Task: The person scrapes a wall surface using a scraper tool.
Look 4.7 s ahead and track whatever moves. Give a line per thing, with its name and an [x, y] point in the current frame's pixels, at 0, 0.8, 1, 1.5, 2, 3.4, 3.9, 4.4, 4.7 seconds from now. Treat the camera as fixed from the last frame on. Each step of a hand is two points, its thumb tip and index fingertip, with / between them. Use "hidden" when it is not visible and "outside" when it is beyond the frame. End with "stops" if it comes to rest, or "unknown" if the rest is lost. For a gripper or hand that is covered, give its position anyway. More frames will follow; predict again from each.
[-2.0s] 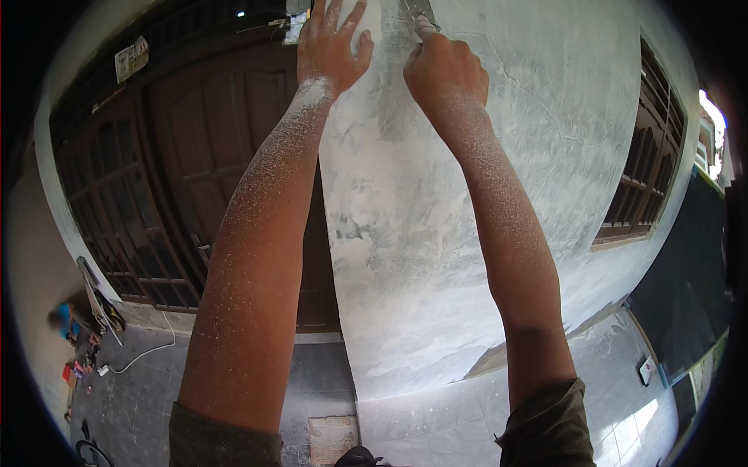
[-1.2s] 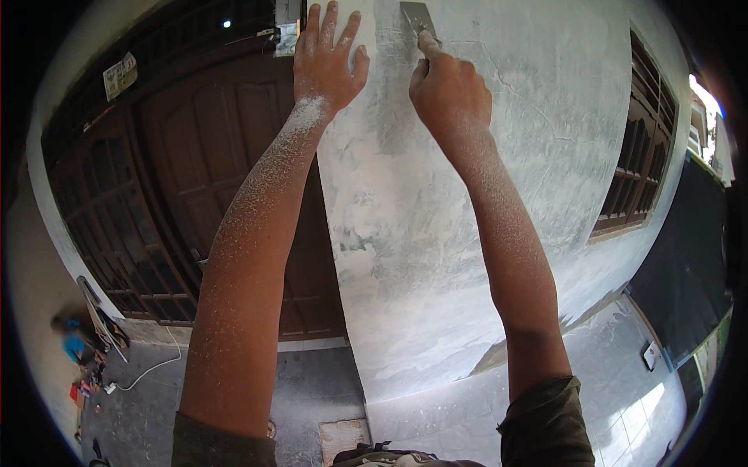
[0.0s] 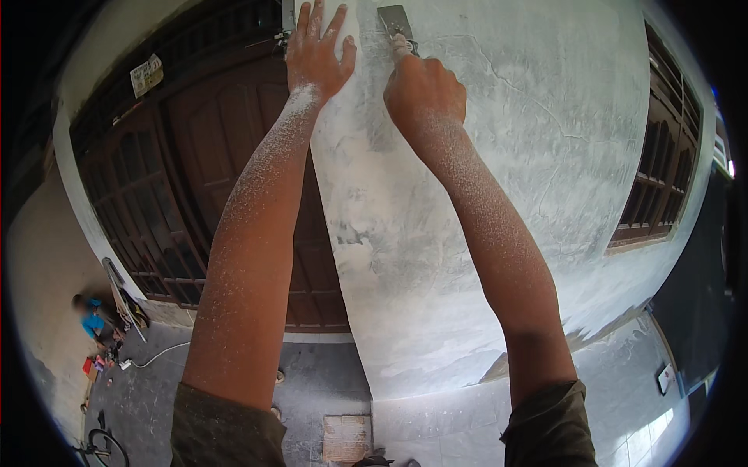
metal paint scraper: [399, 33] [397, 18] [389, 40] [397, 20] [388, 23] [382, 14] [376, 27] [382, 11] [382, 13]
right hand: [406, 73]/[406, 42] [399, 56]/[401, 34] [395, 71]/[398, 51] [398, 61]/[401, 41] [391, 61]/[393, 41] [384, 56]/[389, 34] [379, 65]/[387, 39] [381, 48]/[384, 28] [379, 50]/[383, 27]

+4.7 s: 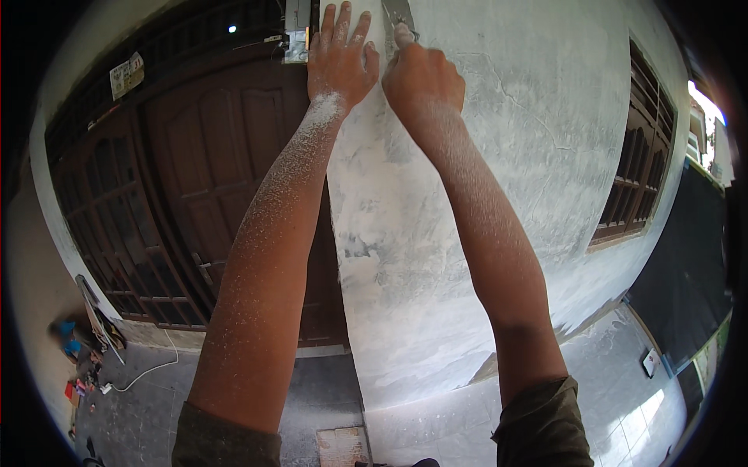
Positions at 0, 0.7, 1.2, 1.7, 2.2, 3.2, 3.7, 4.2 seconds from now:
metal paint scraper: [401, 22] [394, 34] [403, 18] [399, 40] [407, 24] [405, 41] [417, 23] [410, 41]
right hand: [396, 60]/[398, 37] [387, 67]/[401, 44] [400, 54]/[400, 30] [404, 76]/[405, 50] [407, 61]/[408, 38] [411, 84]/[414, 54] [419, 70]/[418, 40] [418, 83]/[417, 51]

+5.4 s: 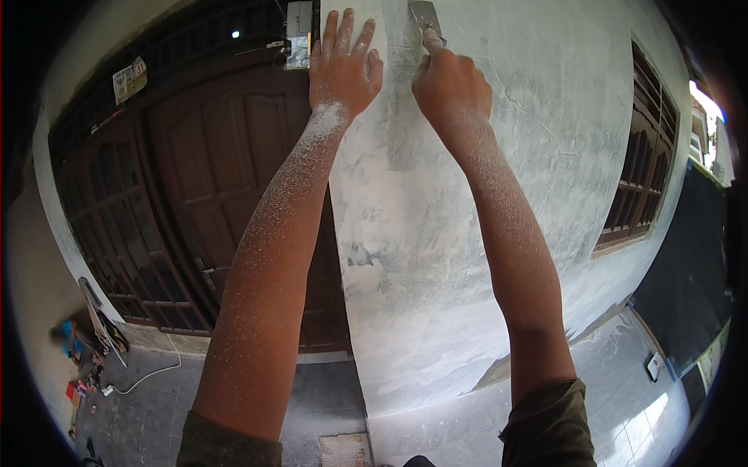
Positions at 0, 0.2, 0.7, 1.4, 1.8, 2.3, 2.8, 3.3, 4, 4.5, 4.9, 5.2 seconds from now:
metal paint scraper: [429, 27] [419, 48] [427, 28] [416, 33] [419, 26] [418, 5] [403, 43] [407, 18] [405, 16] outside outside [404, 11]
right hand: [429, 74]/[429, 44] [426, 85]/[425, 61] [431, 67]/[429, 42] [424, 69]/[422, 46] [421, 63]/[419, 43] [422, 43]/[417, 22] [415, 78]/[411, 53] [409, 51]/[405, 28] [409, 43]/[406, 22] [413, 31]/[409, 9] [413, 25]/[410, 6] [403, 44]/[401, 21]

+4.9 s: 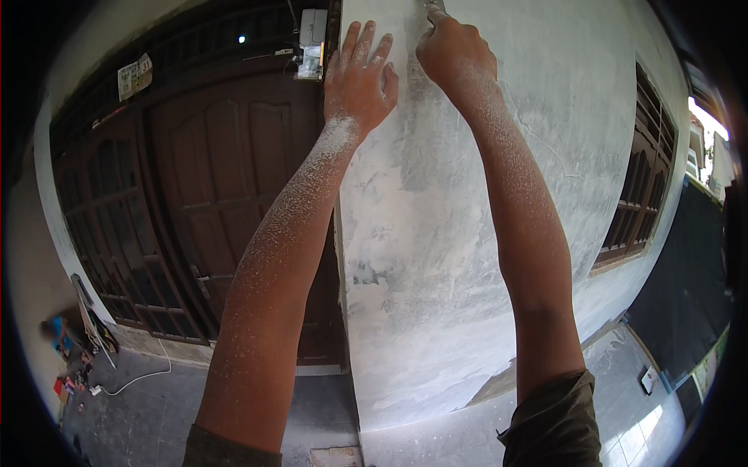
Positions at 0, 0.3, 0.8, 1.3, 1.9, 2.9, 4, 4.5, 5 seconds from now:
metal paint scraper: [435, 6] [424, 27] [423, 16] [413, 46] [423, 20] [421, 66] [432, 27] [426, 52] [430, 45]
right hand: [432, 42]/[429, 22] [421, 61]/[419, 37] [422, 51]/[419, 26] [421, 83]/[418, 56] [422, 56]/[419, 33] [425, 93]/[427, 71] [433, 63]/[429, 41] [434, 80]/[430, 55] [433, 78]/[430, 55]

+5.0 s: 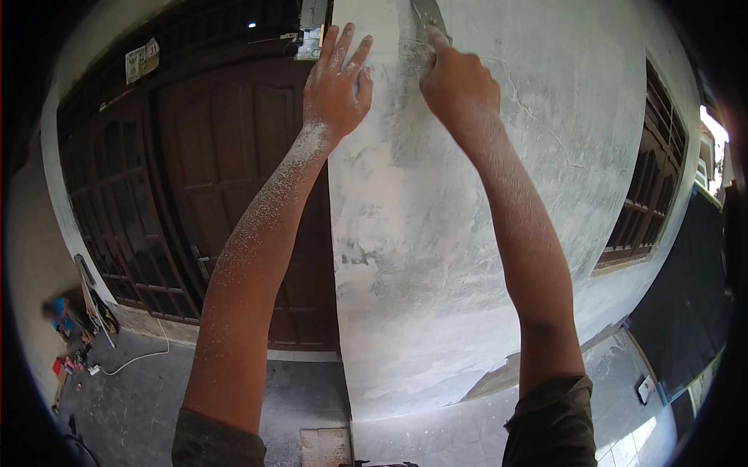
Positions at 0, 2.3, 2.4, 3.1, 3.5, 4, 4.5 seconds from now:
metal paint scraper: [432, 26] [413, 155] [413, 147] [426, 158] [440, 176] [425, 161] [428, 160]
right hand: [434, 58]/[433, 36] [412, 210]/[411, 168] [413, 201]/[412, 158] [433, 201]/[428, 166] [468, 207]/[444, 180] [466, 190]/[435, 168] [468, 185]/[436, 165]

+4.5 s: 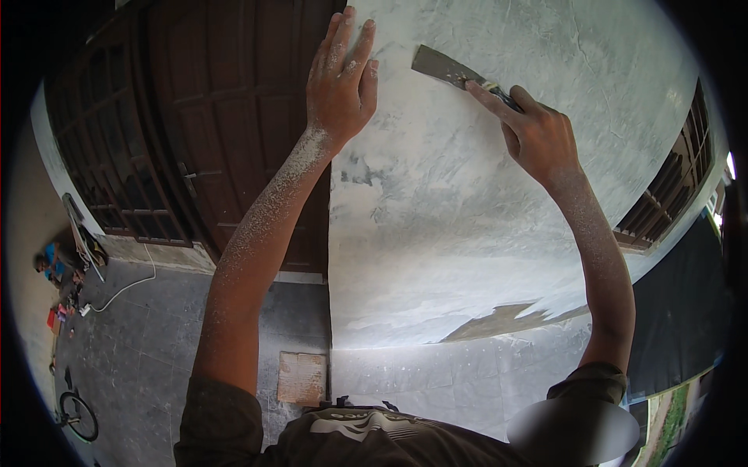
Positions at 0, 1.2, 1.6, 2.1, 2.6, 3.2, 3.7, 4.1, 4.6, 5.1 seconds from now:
metal paint scraper: [462, 77] [472, 83] [474, 82] [470, 82] [447, 73] [477, 85] [461, 78] [448, 79] [443, 76] [438, 85]
right hand: [502, 116]/[471, 84] [512, 120]/[477, 87] [511, 116]/[478, 87] [510, 116]/[474, 86] [504, 114]/[463, 80] [513, 122]/[477, 89] [509, 120]/[472, 87] [498, 121]/[462, 87] [493, 117]/[455, 84] [458, 139]/[439, 94]

